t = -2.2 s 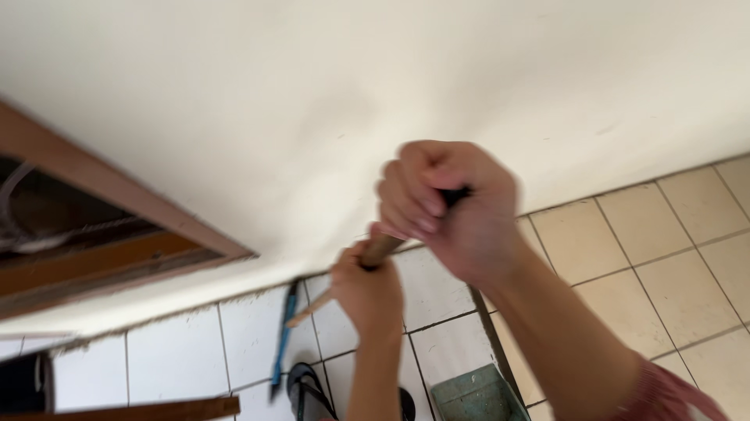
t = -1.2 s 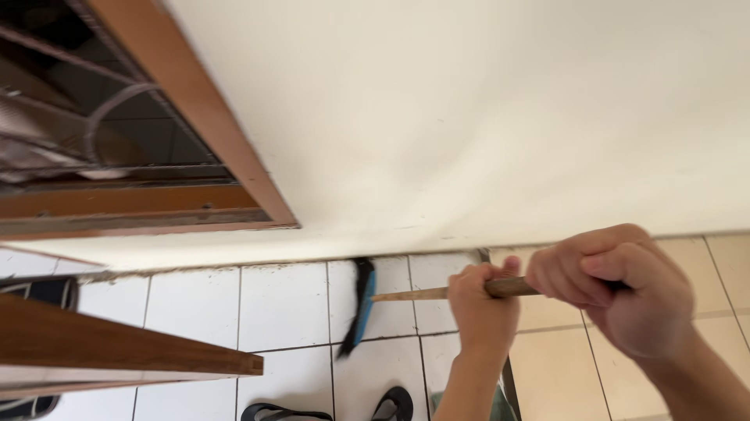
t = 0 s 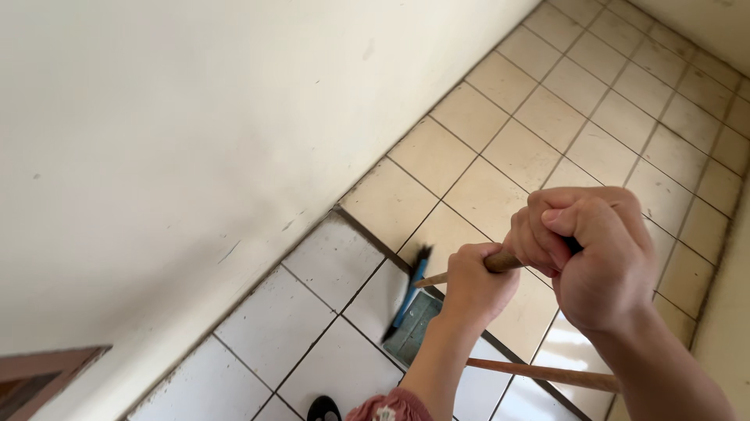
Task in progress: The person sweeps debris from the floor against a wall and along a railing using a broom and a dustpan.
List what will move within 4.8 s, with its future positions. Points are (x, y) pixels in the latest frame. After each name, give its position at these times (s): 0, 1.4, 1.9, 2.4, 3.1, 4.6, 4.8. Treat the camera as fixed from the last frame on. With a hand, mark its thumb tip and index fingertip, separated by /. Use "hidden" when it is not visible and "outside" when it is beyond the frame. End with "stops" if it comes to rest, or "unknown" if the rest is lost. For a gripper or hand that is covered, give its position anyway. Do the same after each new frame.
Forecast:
blue broom with wooden handle: (436, 280) (475, 218) (485, 260) (454, 194) (356, 207) (335, 157) (349, 172)
left hand: (518, 255)/(513, 274) (535, 232)/(528, 239) (548, 276)/(533, 287) (512, 213)/(504, 220) (384, 204)/(372, 235) (404, 118)/(412, 147) (379, 172)/(370, 199)
right hand: (565, 221)/(579, 260) (672, 207)/(667, 251) (600, 260)/(612, 292) (631, 178)/(610, 225) (374, 116)/(383, 173) (372, 52)/(385, 127) (360, 68)/(379, 129)

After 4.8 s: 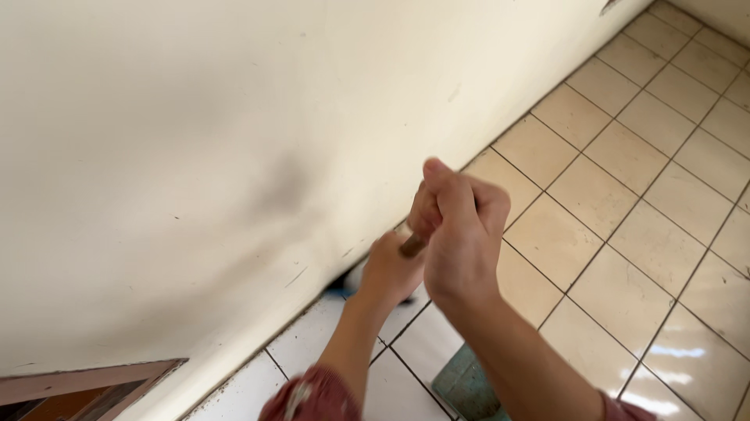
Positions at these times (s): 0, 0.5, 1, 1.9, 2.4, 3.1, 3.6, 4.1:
blue broom with wooden handle: (410, 247) (389, 262) (304, 309) (371, 250) (310, 332) (360, 273) (296, 346) (373, 267)
left hand: (436, 239)/(424, 263) (465, 215)/(460, 230) (373, 250)/(374, 281) (437, 229)/(435, 227) (371, 290)/(363, 302) (423, 252)/(423, 250) (366, 297)/(356, 318) (433, 241)/(423, 260)
right hand: (435, 167)/(450, 228) (430, 153)/(452, 217) (408, 192)/(438, 248) (442, 204)/(461, 265) (400, 233)/(432, 291) (451, 223)/(482, 276) (407, 255)/(426, 311) (483, 216)/(502, 270)

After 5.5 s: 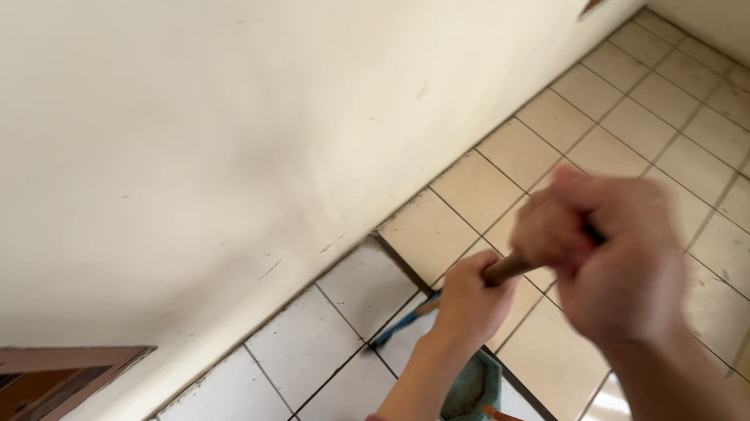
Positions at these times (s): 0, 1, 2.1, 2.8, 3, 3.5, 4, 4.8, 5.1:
blue broom with wooden handle: (430, 305) (266, 332) (261, 319) (328, 241) (245, 297) (291, 280) (273, 287) (331, 246) (328, 269)
left hand: (512, 269)/(504, 286) (356, 297)/(341, 326) (345, 297)/(340, 301) (379, 228)/(372, 239) (338, 253)/(338, 258) (335, 271)/(335, 291) (374, 256)/(365, 242) (385, 242)/(380, 255) (383, 259)/(374, 265)
right hand: (579, 172)/(596, 250) (353, 275)/(377, 331) (287, 261)/(307, 327) (289, 176)/(307, 254) (223, 223)/(255, 296) (268, 157)/(268, 232) (278, 229)/(303, 294) (301, 152)/(311, 245) (311, 215)/(321, 283)

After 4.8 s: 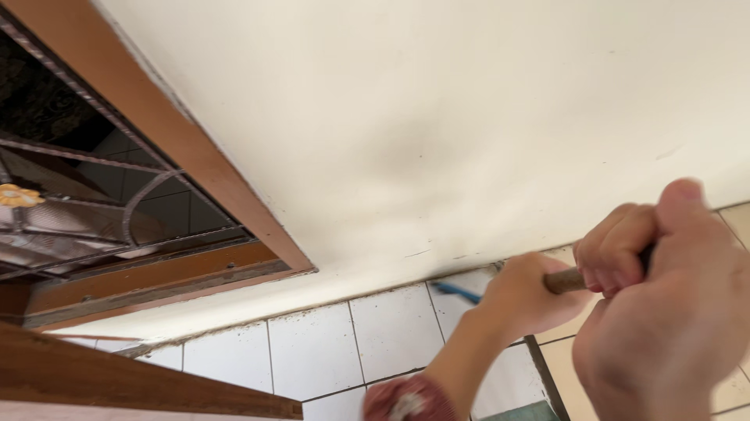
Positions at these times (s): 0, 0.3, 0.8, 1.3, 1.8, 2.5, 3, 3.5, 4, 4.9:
blue broom with wooden handle: (560, 282) (518, 298) (347, 342) (348, 359) (561, 410) outside outside outside hidden hidden
green dustpan with orange handle: (521, 414) (521, 414) (521, 414) (521, 414) (521, 414) outside outside outside outside outside
left hand: (583, 299)/(562, 307) (555, 312)/(534, 311) (440, 320)/(424, 346) (419, 334)/(409, 344) (633, 393)/(626, 412) outside outside outside unknown
right hand: (683, 199)/(648, 289) (591, 250)/(571, 317) (525, 259)/(520, 350) (419, 313)/(473, 356) outside outside outside outside outside outside

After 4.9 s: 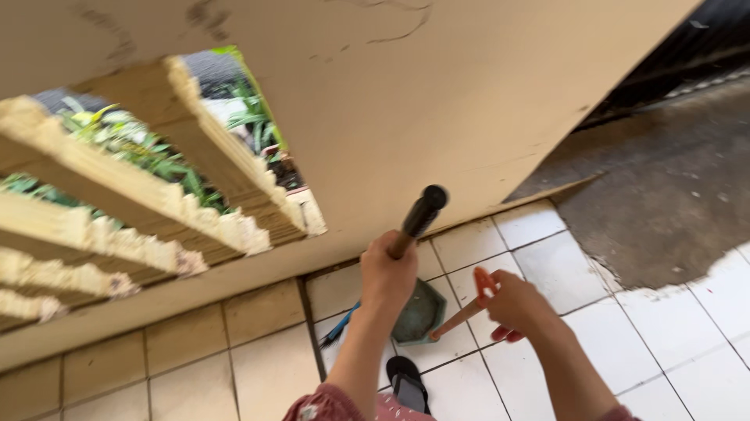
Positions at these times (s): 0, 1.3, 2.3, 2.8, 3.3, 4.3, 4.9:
blue broom with wooden handle: (396, 250) (327, 221) (325, 248) (332, 226) (365, 200) (372, 191) (372, 183)
green dustpan with orange handle: (417, 313) (427, 285) stops
left hand: (410, 240)/(406, 253) (380, 197)/(369, 213) (376, 202)/(360, 216) (378, 184)/(369, 194) (408, 160)/(381, 164) (397, 151)/(395, 160) (397, 144)/(405, 150)
right hand: (490, 302)/(490, 285) (399, 168)/(404, 172) (399, 196)/(379, 211) (405, 166)/(381, 184) (421, 139)/(403, 153) (431, 151)/(433, 153) (422, 139)/(426, 141)

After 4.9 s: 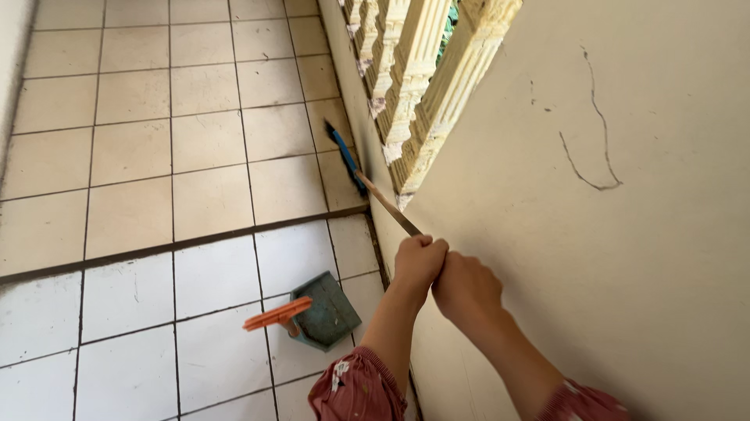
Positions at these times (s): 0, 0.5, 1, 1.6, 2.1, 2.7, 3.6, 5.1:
blue broom with wooden handle: (396, 214) (391, 238) (394, 233) (390, 219) (396, 189) (396, 234) (384, 217) (348, 190)
left hand: (443, 246)/(438, 257) (458, 255)/(445, 273) (445, 250)/(440, 268) (438, 249)/(430, 263) (451, 217)/(456, 231) (470, 221)/(469, 242) (450, 198)/(454, 233) (390, 187)/(382, 193)
right hand: (449, 274)/(449, 284) (472, 281)/(468, 288) (456, 276)/(457, 283) (434, 279)/(438, 287) (454, 256)/(454, 256) (479, 264)/(476, 269) (469, 248)/(457, 252) (371, 162)/(383, 188)

